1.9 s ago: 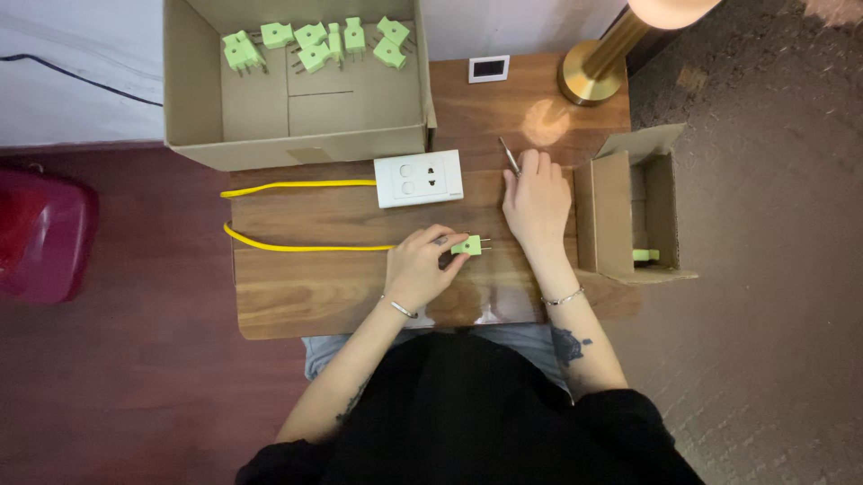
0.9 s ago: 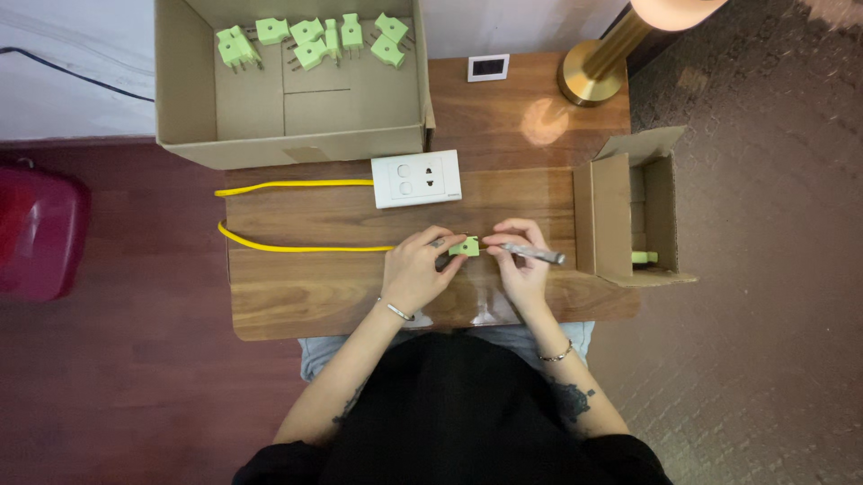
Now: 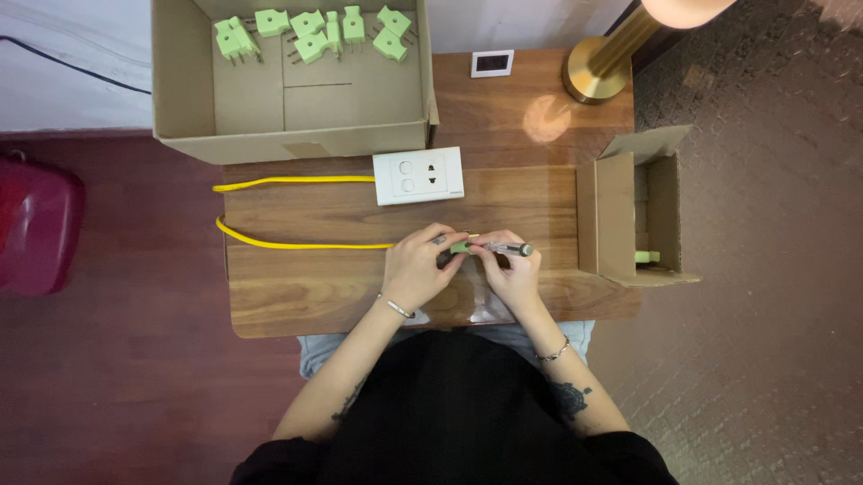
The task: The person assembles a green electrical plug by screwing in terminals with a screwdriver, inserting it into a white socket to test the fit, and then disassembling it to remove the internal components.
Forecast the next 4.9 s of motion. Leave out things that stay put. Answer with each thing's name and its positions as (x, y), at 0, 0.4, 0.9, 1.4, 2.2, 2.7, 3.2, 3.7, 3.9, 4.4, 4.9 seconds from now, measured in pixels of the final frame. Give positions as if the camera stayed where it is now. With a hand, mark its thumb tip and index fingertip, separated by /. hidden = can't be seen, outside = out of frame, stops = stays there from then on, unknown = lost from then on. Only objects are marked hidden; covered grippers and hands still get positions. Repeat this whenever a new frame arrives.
green two-pin plug: (461, 247) (461, 246) (461, 245) (468, 245) (469, 244) (471, 250) (474, 254) (458, 224) stops
clear-handled screwdriver: (498, 248) (499, 247) (494, 252) (518, 197) (518, 183) stops
left hand: (462, 259)/(467, 242) (462, 259)/(467, 241) (462, 260)/(468, 241) (462, 259)/(467, 243) (463, 259)/(469, 242) (461, 261)/(468, 254) (462, 263)/(467, 253) (452, 238)/(452, 227) (452, 234)/(451, 223) (457, 236)/(453, 225) (459, 242)/(458, 228)
right hand: (469, 245)/(474, 245) (470, 244)/(472, 245) (468, 245)/(467, 248) (504, 221)/(515, 200) (516, 221)/(518, 201) (476, 265)/(476, 240) (474, 258)/(474, 244) (482, 237)/(480, 231) (471, 236)/(470, 229) (478, 229)/(479, 230) (465, 233)/(471, 233)

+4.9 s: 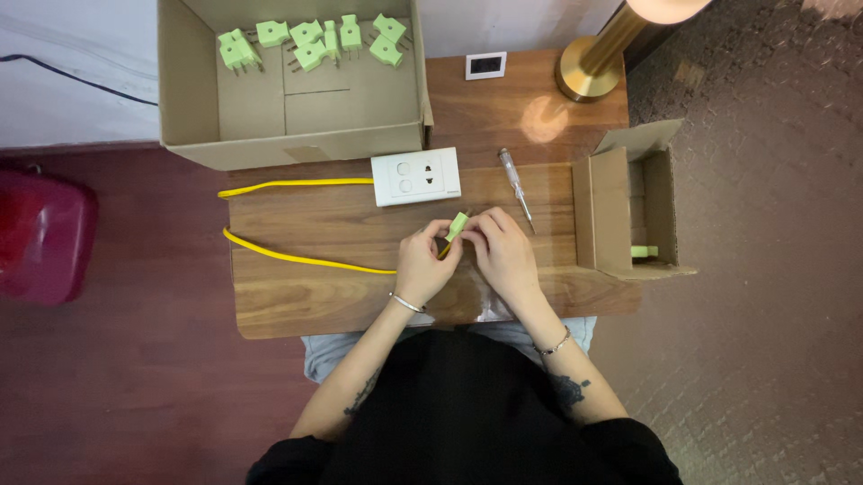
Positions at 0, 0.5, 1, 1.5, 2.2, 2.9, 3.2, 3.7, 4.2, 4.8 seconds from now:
clear-handled screwdriver: (516, 186) (516, 186) (515, 179) (533, 205) (501, 249) (495, 248) stops
right hand: (462, 232)/(469, 232) (460, 228)/(469, 225) (503, 180)/(518, 154) (517, 210)/(520, 198) (509, 259)/(510, 252) (501, 259)/(501, 252) (504, 249)/(508, 243) (502, 260)/(502, 244) (498, 262)/(501, 236) (500, 251)/(502, 237)

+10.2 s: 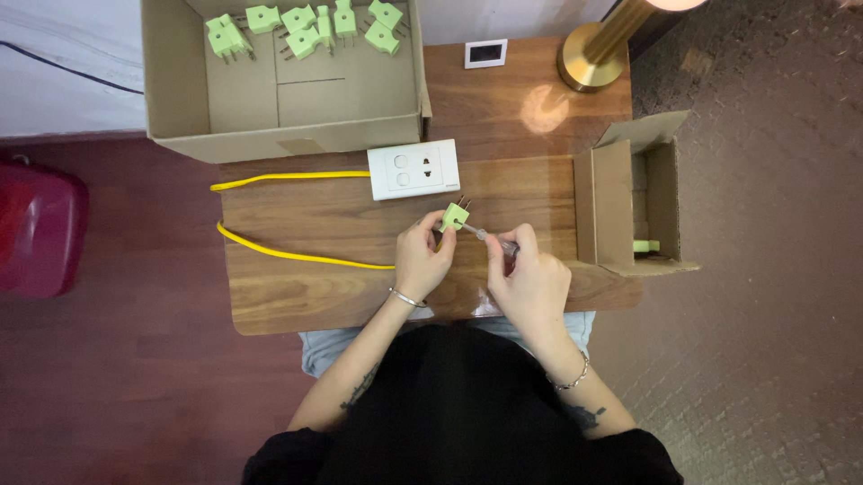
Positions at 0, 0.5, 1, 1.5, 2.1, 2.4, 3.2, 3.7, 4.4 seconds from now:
green two-pin plug: (454, 216) (456, 216) (455, 217) (455, 217) (455, 217) (456, 219) (457, 219) (461, 223) (452, 155)
clear-handled screwdriver: (488, 238) (490, 239) (487, 235) (493, 234) (522, 200) (518, 186) stops
yellow cable: (271, 252) (271, 252) (271, 252) (271, 253) (271, 252) (270, 253) (271, 253) (272, 256) (271, 205)
left hand: (451, 232)/(452, 217) (450, 232)/(450, 218) (449, 231)/(450, 218) (451, 232)/(451, 219) (451, 232)/(451, 218) (452, 233)/(451, 219) (452, 234)/(451, 219) (451, 241)/(450, 235) (402, 213)/(398, 205)
right hand: (489, 243)/(505, 245) (496, 255)/(502, 243) (489, 241)/(499, 240) (495, 234)/(509, 239) (526, 215)/(538, 213) (517, 202)/(530, 203) (501, 223)/(505, 213) (463, 237)/(452, 226) (443, 165)/(446, 149)

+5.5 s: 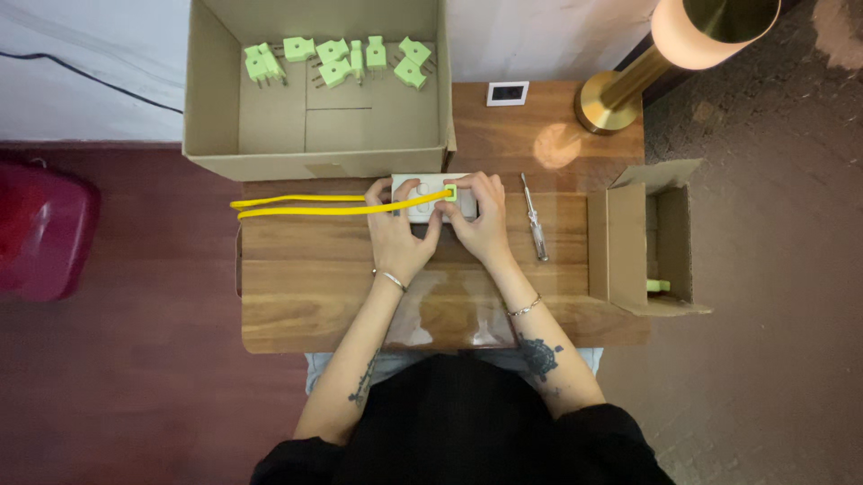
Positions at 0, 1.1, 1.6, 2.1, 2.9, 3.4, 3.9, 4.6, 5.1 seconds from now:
left hand: (439, 211)/(417, 181) (426, 206)/(417, 191) (423, 200)/(416, 194) (420, 195)/(417, 187) (413, 198)/(415, 185) (425, 202)/(421, 182) (443, 213)/(424, 182) stops

